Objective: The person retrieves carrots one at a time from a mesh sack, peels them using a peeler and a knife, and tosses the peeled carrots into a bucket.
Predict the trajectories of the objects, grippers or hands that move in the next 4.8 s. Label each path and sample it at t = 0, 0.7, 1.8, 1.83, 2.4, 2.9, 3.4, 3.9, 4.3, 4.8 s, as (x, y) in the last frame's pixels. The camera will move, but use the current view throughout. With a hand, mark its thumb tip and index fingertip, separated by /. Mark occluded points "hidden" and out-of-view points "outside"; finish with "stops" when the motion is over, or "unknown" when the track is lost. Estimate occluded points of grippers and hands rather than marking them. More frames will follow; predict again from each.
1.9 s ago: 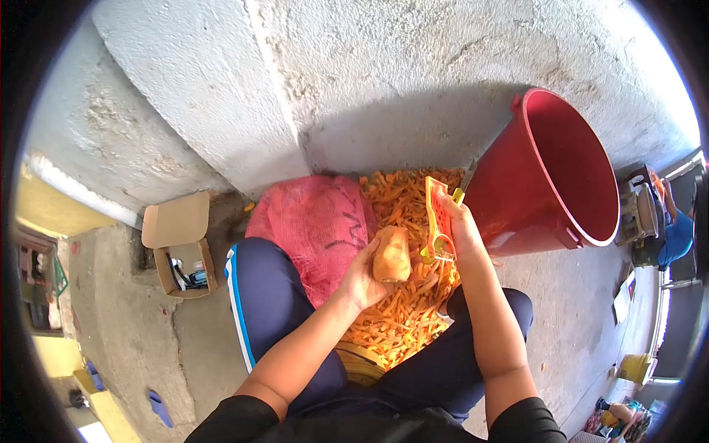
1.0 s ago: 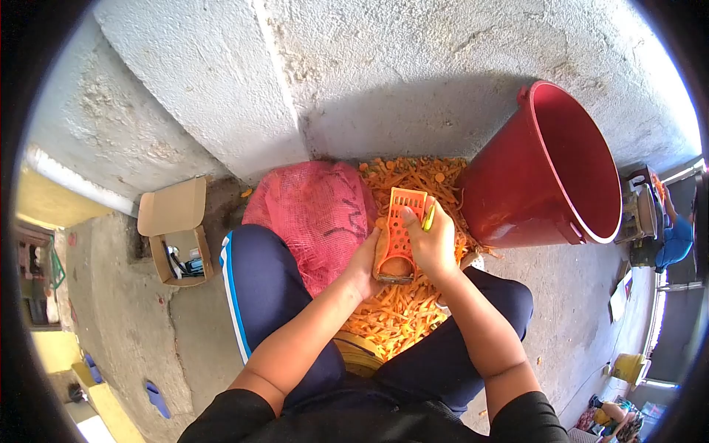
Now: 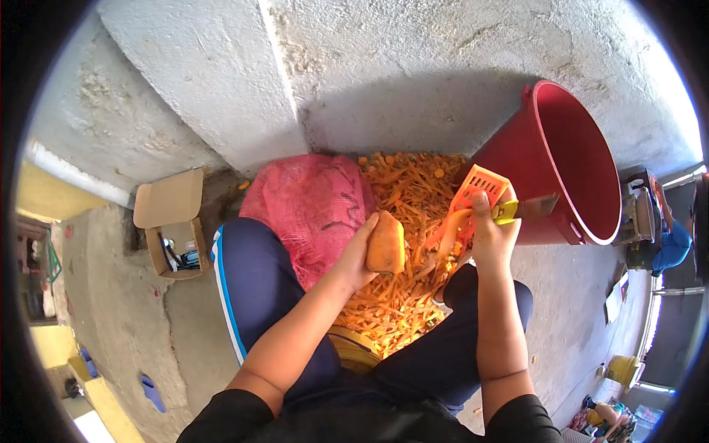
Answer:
thick orange carrot: (385, 244) (374, 264) (388, 225) (389, 226) (400, 238) (385, 227) (390, 227) (386, 229) (390, 237) (395, 244)
orange plastic peeler: (471, 206) (488, 182) (423, 198) (421, 198) (445, 179) (423, 196) (415, 203) (435, 188) (407, 207) (462, 165)
yellow-handled knife: (517, 209) (538, 203) (470, 189) (468, 189) (480, 174) (475, 185) (455, 183) (485, 173) (448, 190) (495, 157)
left hand: (371, 215)/(394, 224) (388, 223)/(405, 230) (386, 197)/(410, 202) (387, 197)/(411, 201) (395, 199)/(423, 213) (383, 191)/(411, 202) (389, 190)/(417, 201) (382, 193)/(407, 207) (391, 198)/(413, 201) (391, 205)/(416, 221)
right hand: (471, 188)/(473, 185) (501, 169)/(504, 165) (431, 177)/(434, 175) (429, 177)/(433, 176) (458, 162)/(464, 171) (433, 171)/(435, 170) (427, 174)/(431, 179) (447, 160)/(448, 161) (414, 181)/(426, 190) (475, 144)/(472, 147)

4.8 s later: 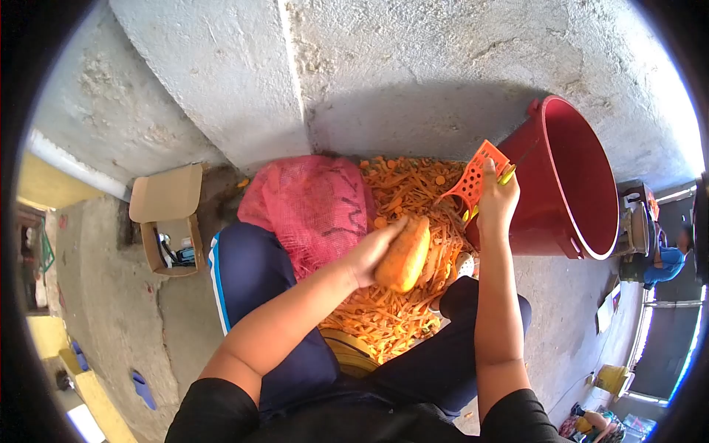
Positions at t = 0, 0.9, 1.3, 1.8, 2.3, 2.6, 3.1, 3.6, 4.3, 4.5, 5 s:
thick orange carrot: (404, 255) (403, 251) (394, 246) (407, 255) (396, 247) (407, 283) (396, 239) (409, 273) (398, 251) (400, 248) (400, 254)
orange plastic peeler: (474, 179) (478, 181) (415, 223) (483, 185) (422, 226) (495, 184) (426, 224) (487, 186) (420, 231) (424, 228) (476, 191)
yellow-handled knife: (506, 174) (514, 177) (452, 215) (516, 183) (461, 219) (527, 183) (470, 223) (516, 183) (458, 224) (460, 226) (514, 187)
left hand: (403, 216)/(426, 233) (402, 217)/(423, 231) (399, 205)/(420, 215) (407, 220)/(426, 239) (399, 207)/(426, 220) (415, 238)/(429, 257) (396, 209)/(424, 221) (411, 234)/(429, 256) (397, 216)/(422, 224) (401, 214)/(423, 226) (397, 219)/(415, 233)
right hand: (488, 160)/(485, 162) (492, 164)/(491, 169) (424, 203)/(437, 209) (498, 168)/(497, 172) (432, 204)/(440, 205) (509, 170)/(509, 177) (438, 205)/(442, 204) (498, 168)/(501, 170) (429, 208)/(437, 211) (442, 205)/(452, 211) (489, 176)/(489, 173)

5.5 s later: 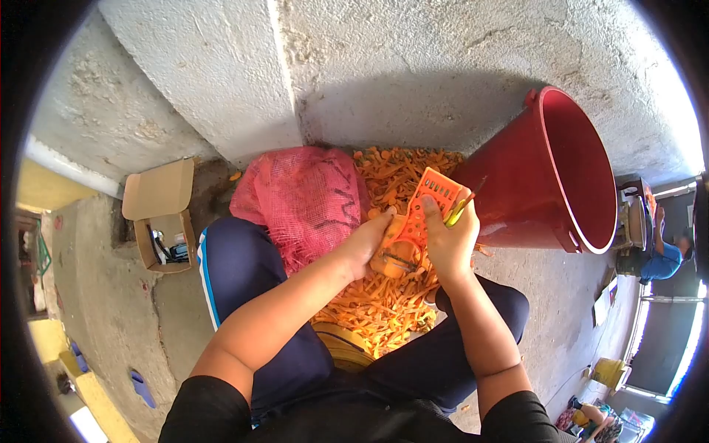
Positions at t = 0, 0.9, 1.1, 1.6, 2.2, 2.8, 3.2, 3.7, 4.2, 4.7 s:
thick orange carrot: (393, 248) (385, 244) (388, 240) (394, 247) (386, 253) (393, 265) (396, 244) (391, 238) stops
orange plastic peeler: (422, 214) (465, 189) (440, 202) (433, 200) (472, 182) (496, 176) (438, 201) (416, 213) (439, 202) (430, 207)
yellow-handled knife: (463, 205) (511, 184) (490, 191) (474, 194) (519, 180) (540, 180) (487, 191) (462, 202) (491, 189) (479, 193)
left hand: (393, 208)/(416, 219) (401, 218)/(405, 222) (387, 204)/(406, 216) (395, 204)/(417, 219) (384, 209)/(412, 234) (395, 219)/(419, 255) (389, 209)/(409, 219) (392, 204)/(415, 213) (388, 207)/(411, 222) (388, 207)/(411, 218)
right hand: (426, 197)/(441, 195) (478, 173)/(476, 168) (456, 182)/(454, 178) (448, 179)/(448, 176) (491, 163)/(487, 161) (515, 162)/(509, 166) (455, 177)/(449, 174) (431, 189)/(436, 186) (452, 177)/(451, 182) (446, 182)/(444, 184)

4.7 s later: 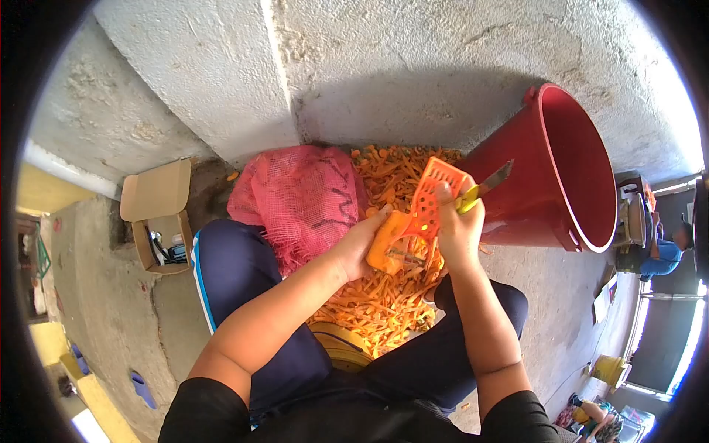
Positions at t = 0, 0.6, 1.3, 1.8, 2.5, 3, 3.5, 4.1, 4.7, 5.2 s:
thick orange carrot: (387, 243) (386, 236) (391, 245) (380, 245) (382, 232) (386, 232) (390, 241) (393, 232) (391, 210) (376, 225)
orange plastic peeler: (428, 207) (412, 212) (435, 187) (452, 182) (434, 237) (417, 262) (416, 267) (417, 255) (417, 235) (415, 241)
yellow-handled knife: (477, 193) (460, 197) (474, 180) (499, 175) (439, 210) (412, 238) (412, 238) (418, 220) (445, 203) (442, 224)
left hand: (385, 207)/(409, 218) (383, 203)/(407, 210) (386, 212)/(407, 223) (400, 236)/(401, 221) (396, 241)/(398, 204) (395, 259)/(396, 222) (392, 275)/(403, 247) (406, 255)/(406, 221) (393, 228)/(387, 193) (377, 245)/(378, 213)
right hand: (444, 182)/(441, 183) (426, 187)/(427, 183) (457, 164)/(460, 164) (470, 163)/(467, 160) (432, 217)/(437, 207) (420, 249)/(417, 237) (409, 245)/(415, 239) (407, 227)/(412, 227) (423, 211)/(413, 206) (423, 222)/(418, 216)

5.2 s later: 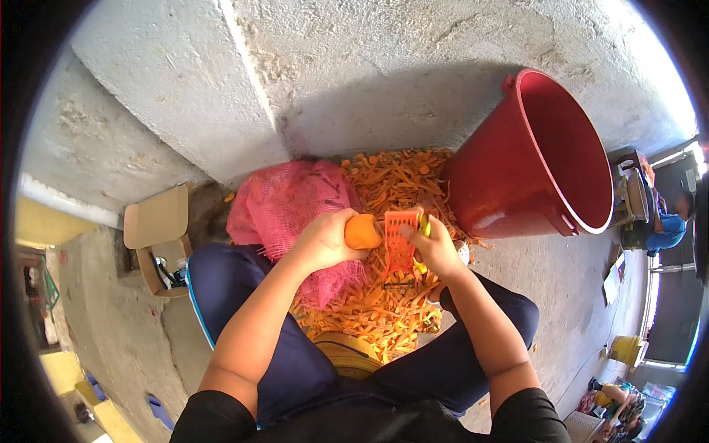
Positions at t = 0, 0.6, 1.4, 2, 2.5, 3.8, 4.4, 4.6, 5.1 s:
thick orange carrot: (362, 231) (366, 219) (376, 234) (377, 234) (375, 246) hidden hidden hidden hidden
orange plastic peeler: (400, 244) (403, 268) (411, 281) (408, 275) (409, 280) (448, 277) (422, 257) (420, 244) (414, 239)
yellow-handled knife: (425, 224) (395, 239) (400, 242) (398, 241) (399, 246) (443, 245) (410, 230) (413, 220) (407, 217)
pink mesh sack: (296, 216) (296, 216) (296, 216) (296, 216) (296, 216) (309, 240) (297, 228) stops
left hand: (365, 251)/(362, 220) (374, 239)/(368, 209) (383, 259)/(382, 228) (381, 258)/(379, 227) (383, 277)/(387, 245) (300, 196)/(296, 194) (311, 243)/(309, 239) (302, 233)/(305, 223) (295, 213)/(293, 214)
right hand: (406, 224)/(402, 219) (399, 251)/(403, 242) (399, 250)/(402, 246) (395, 248)/(398, 243) (395, 249)/(399, 245) (443, 256)/(448, 250) (417, 239)/(420, 231) (417, 229)/(421, 223) (410, 225)/(416, 219)

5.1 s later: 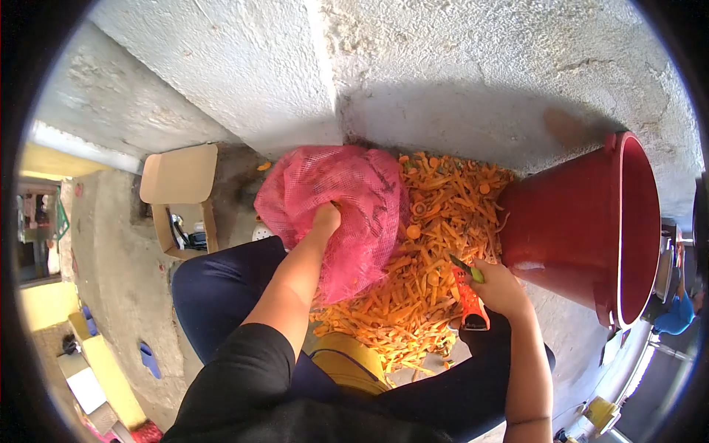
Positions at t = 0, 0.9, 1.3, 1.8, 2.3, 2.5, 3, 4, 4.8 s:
carrot with green stem: hidden hidden hidden (351, 270) (451, 341) (461, 361) (454, 314) (456, 339) (452, 291)
orange plastic peeler: (470, 298) (467, 280) (469, 284) (479, 289) (507, 302) (542, 309) (492, 307) (569, 269) (500, 306)
yellow-handled knife: (470, 270) (475, 258) (478, 262) (491, 264) (553, 286) (593, 299) (550, 297) (602, 276) (548, 312)
left hand: (336, 206)/(334, 205) (301, 170)/(300, 171) (293, 170)/(292, 170) (354, 265)/(353, 260) (412, 339)/(437, 313) (436, 370)/(474, 327) (460, 281)/(481, 289) (468, 312)/(475, 323) (450, 266)/(476, 279)
right hand: (471, 281)/(478, 274) (468, 263)/(478, 262) (472, 268)/(482, 266) (484, 273)/(492, 270) (533, 283)/(522, 274) (573, 288)/(563, 274) (530, 278)/(524, 274) (593, 258)/(584, 260) (532, 287)/(537, 274)

